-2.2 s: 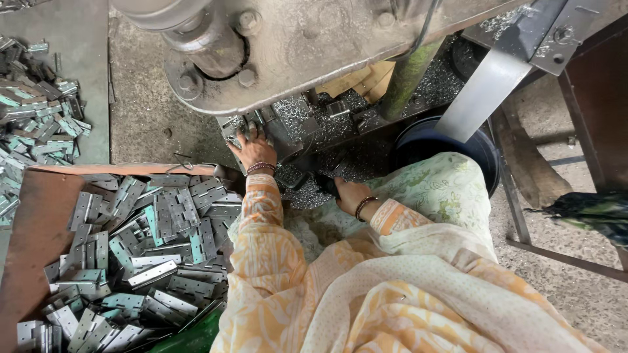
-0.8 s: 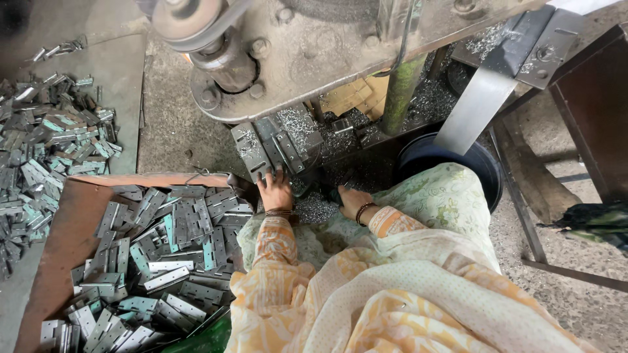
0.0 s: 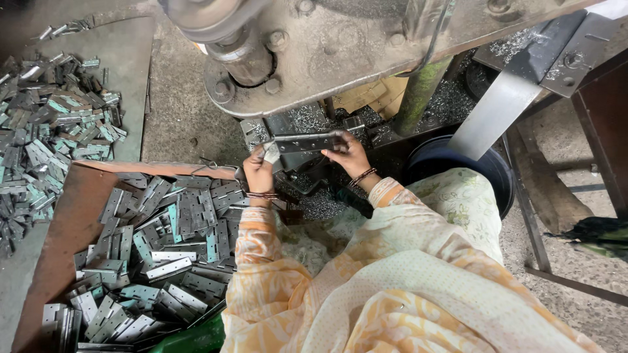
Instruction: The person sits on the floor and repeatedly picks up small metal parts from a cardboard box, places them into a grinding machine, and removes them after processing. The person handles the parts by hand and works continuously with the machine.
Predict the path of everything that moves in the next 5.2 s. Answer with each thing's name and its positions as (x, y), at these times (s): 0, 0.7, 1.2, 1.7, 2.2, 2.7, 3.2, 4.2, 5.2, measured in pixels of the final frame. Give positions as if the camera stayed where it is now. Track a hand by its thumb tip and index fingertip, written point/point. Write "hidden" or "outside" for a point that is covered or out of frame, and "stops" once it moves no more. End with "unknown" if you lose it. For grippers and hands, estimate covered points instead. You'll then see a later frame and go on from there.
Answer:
steel hinge: (302, 144) (291, 145) (287, 145) (284, 143) (286, 137) (283, 133) (282, 132) (268, 131) (276, 123)
machine lever with dark wrapped handle: (334, 184) (340, 193) (344, 199) (340, 197) (345, 196) (345, 197) (345, 198) (345, 202) (337, 207)
left hand: (274, 153)/(274, 146) (301, 180)/(296, 165) (301, 173)/(292, 158) (295, 166)/(288, 152) (301, 168)/(292, 153) (297, 163)/(289, 145) (296, 161)/(291, 144) (283, 163)/(275, 147) (208, 224)/(201, 217)
right hand: (324, 154)/(328, 139) (319, 173)/(306, 162) (354, 212)/(352, 192) (353, 215)/(352, 198) (355, 209)/(356, 193) (354, 214)/(354, 192) (356, 214)/(355, 191) (356, 215)/(357, 193) (349, 219)/(352, 195)

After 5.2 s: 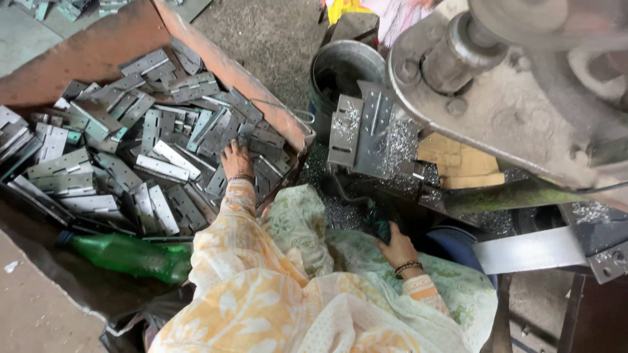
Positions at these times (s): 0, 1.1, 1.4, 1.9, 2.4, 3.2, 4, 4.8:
steel hinge: hidden (246, 138) (285, 154) (370, 145) (376, 143) (376, 140) stops
machine lever with dark wrapped handle: (379, 226) (383, 221) (382, 219) (385, 213) (385, 217) (381, 223) stops
left hand: (244, 152)/(243, 142) (243, 151)/(225, 133) (272, 175)/(262, 147) (352, 170)/(353, 151) (371, 187)/(368, 172) (367, 176)/(366, 164) (368, 176)/(366, 160) (366, 165)/(366, 155)

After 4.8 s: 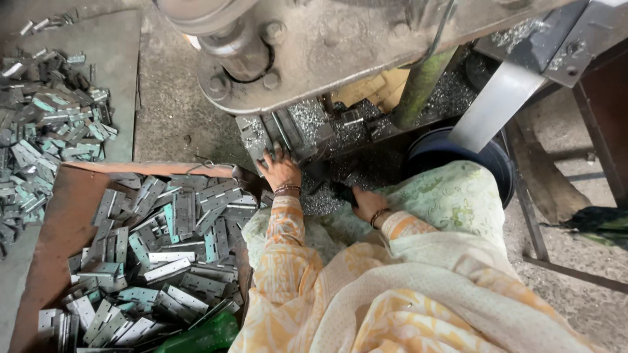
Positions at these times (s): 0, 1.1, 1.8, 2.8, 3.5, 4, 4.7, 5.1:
steel hinge: (281, 132) (276, 128) (272, 127) (282, 145) (287, 152) (296, 161) (283, 150) (279, 141)
machine lever with dark wrapped handle: (343, 192) (342, 195) (344, 194) (338, 186) (331, 166) (327, 170) (321, 176) (340, 198)
left hand: (290, 160)/(286, 152) (290, 158)/(285, 144) (284, 148)/(277, 132) (295, 181)/(290, 170) (287, 162)/(286, 151) (262, 169)/(258, 154) (301, 179)/(289, 163) (294, 174)/(284, 159)
right hand: (354, 204)/(356, 191) (354, 207)/(354, 190) (355, 207)/(355, 189) (349, 202)/(350, 186) (332, 178)/(337, 152) (323, 167)/(325, 151) (327, 186)/(318, 162) (351, 211)/(348, 188)

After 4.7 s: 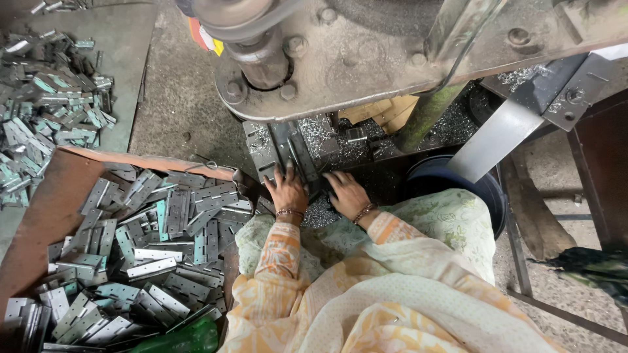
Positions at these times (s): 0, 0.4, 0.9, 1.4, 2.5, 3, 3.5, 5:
steel hinge: (292, 157) (289, 148) (291, 146) (292, 142) (286, 139) (285, 130) (274, 128) (286, 119)
machine lever with dark wrapped handle: (328, 186) (342, 210) (342, 204) (343, 204) (343, 210) (342, 203) stops
left hand: (307, 187)/(297, 171) (300, 182)/(292, 166) (298, 181)/(295, 167) (303, 170)/(294, 157) (299, 165)/(293, 151) (292, 157)/(288, 144) (288, 160)/(281, 144) (212, 259)/(192, 261)
right hand: (333, 197)/(327, 173) (352, 224)/(351, 202) (355, 221)/(356, 203) (354, 220)/(353, 199) (352, 222)/(353, 204) (354, 220)/(355, 204) (351, 218)/(352, 196) (347, 217)/(351, 196)

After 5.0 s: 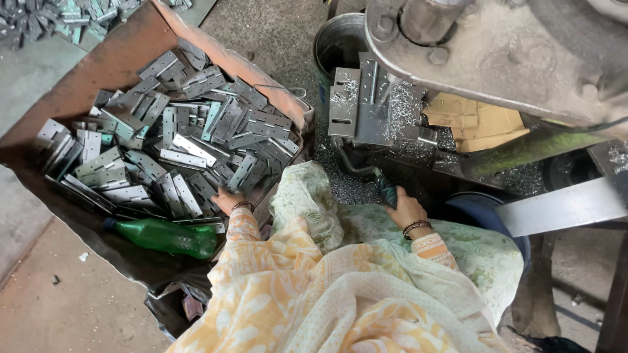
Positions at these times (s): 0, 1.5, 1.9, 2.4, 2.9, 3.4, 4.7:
steel hinge: hidden hidden (283, 149) (366, 119) (366, 113) (366, 110) (366, 108)
machine lever with dark wrapped handle: (387, 192) (395, 182) (383, 180) (386, 182) (386, 187) (385, 195) (385, 196)
left hand: (238, 187)/(219, 180) (294, 195)/(285, 176) (314, 167)/(314, 151) (359, 154)/(376, 142) (365, 148)/(360, 128) (361, 146)/(359, 129) (359, 139)/(359, 121)

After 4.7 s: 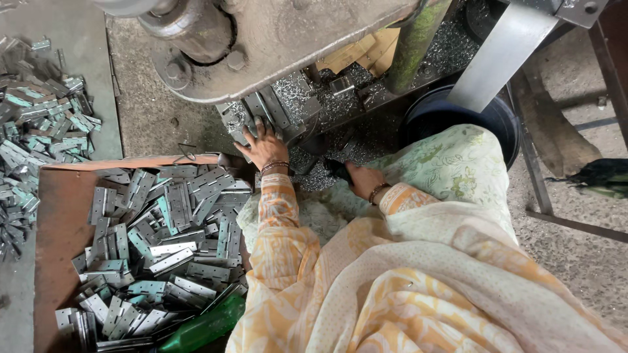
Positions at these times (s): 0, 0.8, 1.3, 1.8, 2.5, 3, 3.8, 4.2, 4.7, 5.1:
steel hinge: (264, 111) (262, 109) (265, 106) (263, 104) (259, 110) (259, 106) (251, 105) (250, 100) (271, 120) (271, 140)
left hand: (279, 140)/(269, 125) (278, 134)/(274, 139) (284, 138)/(277, 130) (278, 133)/(270, 119) (276, 134)/(268, 120) (272, 128)/(263, 113) (260, 111)/(255, 100) (257, 110)/(251, 96) (290, 149)/(278, 139) (279, 155)/(273, 141)

